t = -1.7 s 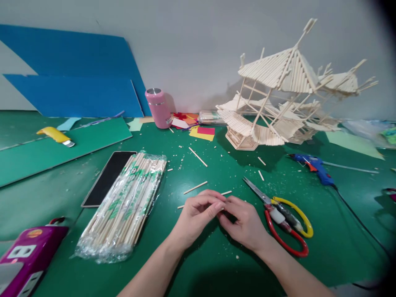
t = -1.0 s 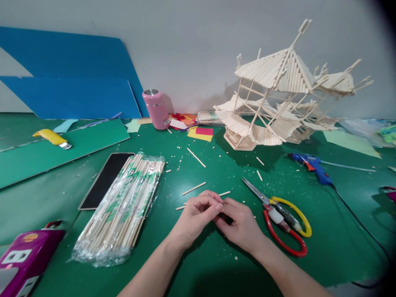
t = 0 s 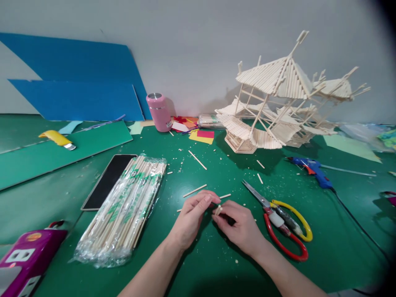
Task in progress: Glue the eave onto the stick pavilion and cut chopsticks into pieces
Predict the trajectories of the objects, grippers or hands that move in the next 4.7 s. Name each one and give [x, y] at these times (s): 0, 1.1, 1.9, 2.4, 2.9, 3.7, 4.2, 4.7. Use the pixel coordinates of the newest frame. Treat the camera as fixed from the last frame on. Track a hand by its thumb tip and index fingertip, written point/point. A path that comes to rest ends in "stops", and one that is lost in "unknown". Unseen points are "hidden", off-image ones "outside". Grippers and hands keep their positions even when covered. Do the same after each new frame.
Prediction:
bunch of short cut chopstick pieces: [218, 210] [215, 222] [218, 208] [220, 211] [220, 210] [221, 208] [223, 216] [232, 228]
left hand: [212, 198]/[220, 204] [219, 206]/[224, 213] [223, 213]/[230, 213] [222, 216]/[230, 219] [223, 216]/[228, 222] [223, 215]/[228, 222] [221, 214]/[229, 214] [229, 226]/[236, 222]
right hand: [217, 216]/[214, 220] [210, 225]/[222, 232] [216, 214]/[215, 221] [216, 216]/[217, 223] [217, 216]/[217, 222] [218, 215]/[218, 222] [225, 216]/[217, 211] [279, 225]/[272, 206]

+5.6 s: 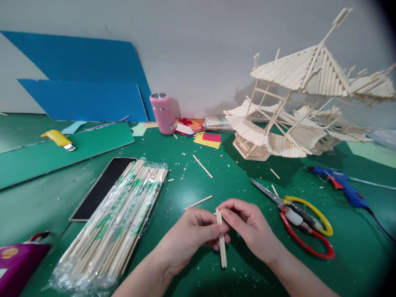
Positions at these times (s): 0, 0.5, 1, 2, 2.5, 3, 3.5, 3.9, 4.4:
bunch of short cut chopstick pieces: [222, 238] [222, 244] [226, 241] [227, 233] [231, 221] [231, 220] [229, 227] [229, 232] [235, 220]
left hand: [231, 226]/[232, 237] [231, 234]/[231, 250] [234, 233]/[235, 247] [235, 235]/[237, 251] [230, 227]/[239, 242] [240, 235]/[242, 252] [236, 228]/[241, 237] [236, 231]/[238, 247] [207, 198]/[214, 194]
right hand: [222, 212]/[217, 216] [221, 223]/[224, 230] [223, 219]/[226, 224] [225, 216]/[234, 226] [232, 205]/[239, 216] [230, 211]/[238, 221] [228, 219]/[233, 228] [228, 216]/[236, 226] [236, 205]/[242, 215]

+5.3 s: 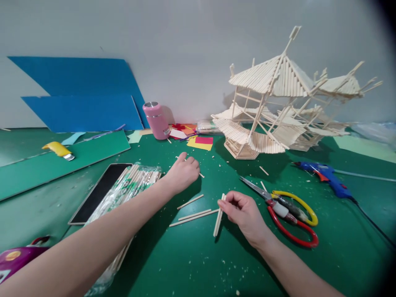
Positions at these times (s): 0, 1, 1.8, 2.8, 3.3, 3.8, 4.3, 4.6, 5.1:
bunch of short cut chopstick pieces: [220, 215] [218, 217] [216, 220] [215, 223] [217, 235] [221, 246] stops
long wooden chopstick: hidden hidden hidden [70, 90] [186, 249] [187, 255] [186, 259] [199, 262] [225, 232]
long wooden chopstick: hidden hidden hidden [66, 90] [184, 249] [185, 254] [185, 258] [197, 261] [224, 230]
clear and green chopstick wrapper: hidden hidden hidden [71, 93] [184, 251] [185, 259] [185, 263] [198, 265] [226, 229]
wrapped pair of chopsticks: hidden hidden [126, 180] [137, 161] stops
left hand: [195, 170]/[193, 173] [158, 178]/[150, 185] [132, 183]/[122, 184] [73, 88]/[87, 80] [200, 214]/[199, 227] [199, 213]/[202, 219] [200, 216]/[203, 222] [211, 227]/[217, 236] [221, 238]/[227, 255]
right hand: [219, 201]/[227, 210] [218, 204]/[227, 214] [216, 206]/[225, 215] [214, 207]/[224, 218] [213, 220]/[223, 224] [215, 234]/[222, 240] [212, 224]/[219, 229] [214, 209]/[214, 222] [248, 182]/[242, 187]

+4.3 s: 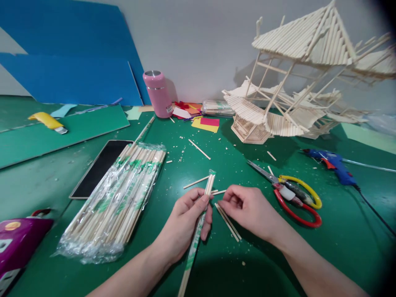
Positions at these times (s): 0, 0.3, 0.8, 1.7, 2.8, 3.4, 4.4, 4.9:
long wooden chopstick: [197, 233] [211, 237] [236, 210] [237, 201] hidden [296, 163] [233, 181] [242, 188]
long wooden chopstick: [195, 233] [209, 236] [235, 208] [236, 198] hidden [295, 160] [203, 169] [203, 173]
clear and green chopstick wrapper: [196, 238] [210, 239] [237, 208] [230, 205] [279, 226] hidden hidden hidden
left hand: [210, 195]/[213, 201] [222, 205]/[228, 214] [232, 216]/[237, 231] [226, 211]/[230, 226] [267, 240]/[265, 260] [298, 269]/[305, 256] [197, 171]/[198, 176] [239, 197]/[240, 214]
right hand: [220, 203]/[227, 208] [226, 188]/[225, 200] [263, 162]/[255, 168] [267, 167]/[250, 173] unknown

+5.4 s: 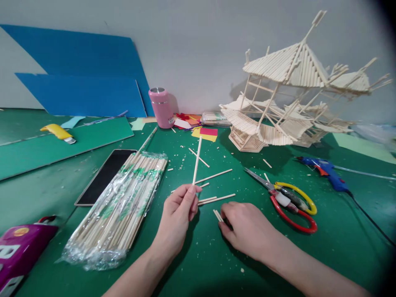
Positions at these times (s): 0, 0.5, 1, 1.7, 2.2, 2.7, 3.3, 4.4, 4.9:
bunch of short cut chopstick pieces: [220, 218] [213, 218] [216, 217] [219, 213] [223, 203] [218, 202] [216, 203] [224, 207] [224, 208]
long wooden chopstick: [196, 173] [190, 180] [192, 180] [192, 175] [207, 179] [215, 179] [218, 173] [229, 181] [229, 183]
left hand: [196, 187]/[202, 193] [193, 185]/[199, 189] [196, 187]/[201, 189] [197, 187]/[201, 186] [212, 199]/[218, 197] [216, 202]/[224, 196] [217, 199]/[223, 190] [223, 211]/[235, 223] [224, 211]/[234, 220]
right hand: [224, 220]/[227, 224] [222, 219]/[217, 219] [226, 221]/[222, 223] [231, 216]/[225, 218] [222, 207]/[219, 212] [217, 208]/[213, 210] [216, 203]/[213, 211] [224, 192]/[220, 201] [224, 193]/[221, 202]

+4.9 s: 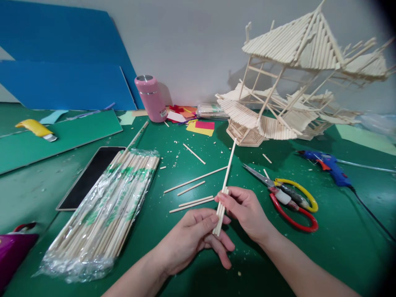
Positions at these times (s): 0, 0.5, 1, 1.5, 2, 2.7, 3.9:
bunch of short cut chopstick pieces: [220, 213] [219, 217] [214, 217] [217, 218] [218, 220] [214, 214] [214, 218]
long wooden chopstick: [226, 183] [256, 186] [236, 197] [240, 200] [233, 205] [222, 187] [217, 180]
left hand: [220, 215]/[231, 225] [223, 222]/[232, 229] [215, 221]/[216, 233] [215, 223]/[212, 236] [213, 225]/[212, 239] [217, 221]/[215, 233] [222, 231]/[215, 245]
right hand: [220, 195]/[216, 205] [223, 217]/[217, 218] [216, 222]/[211, 223] [216, 225]/[213, 225] [214, 226]/[211, 229] [214, 219]/[210, 217] [213, 203]/[214, 209]

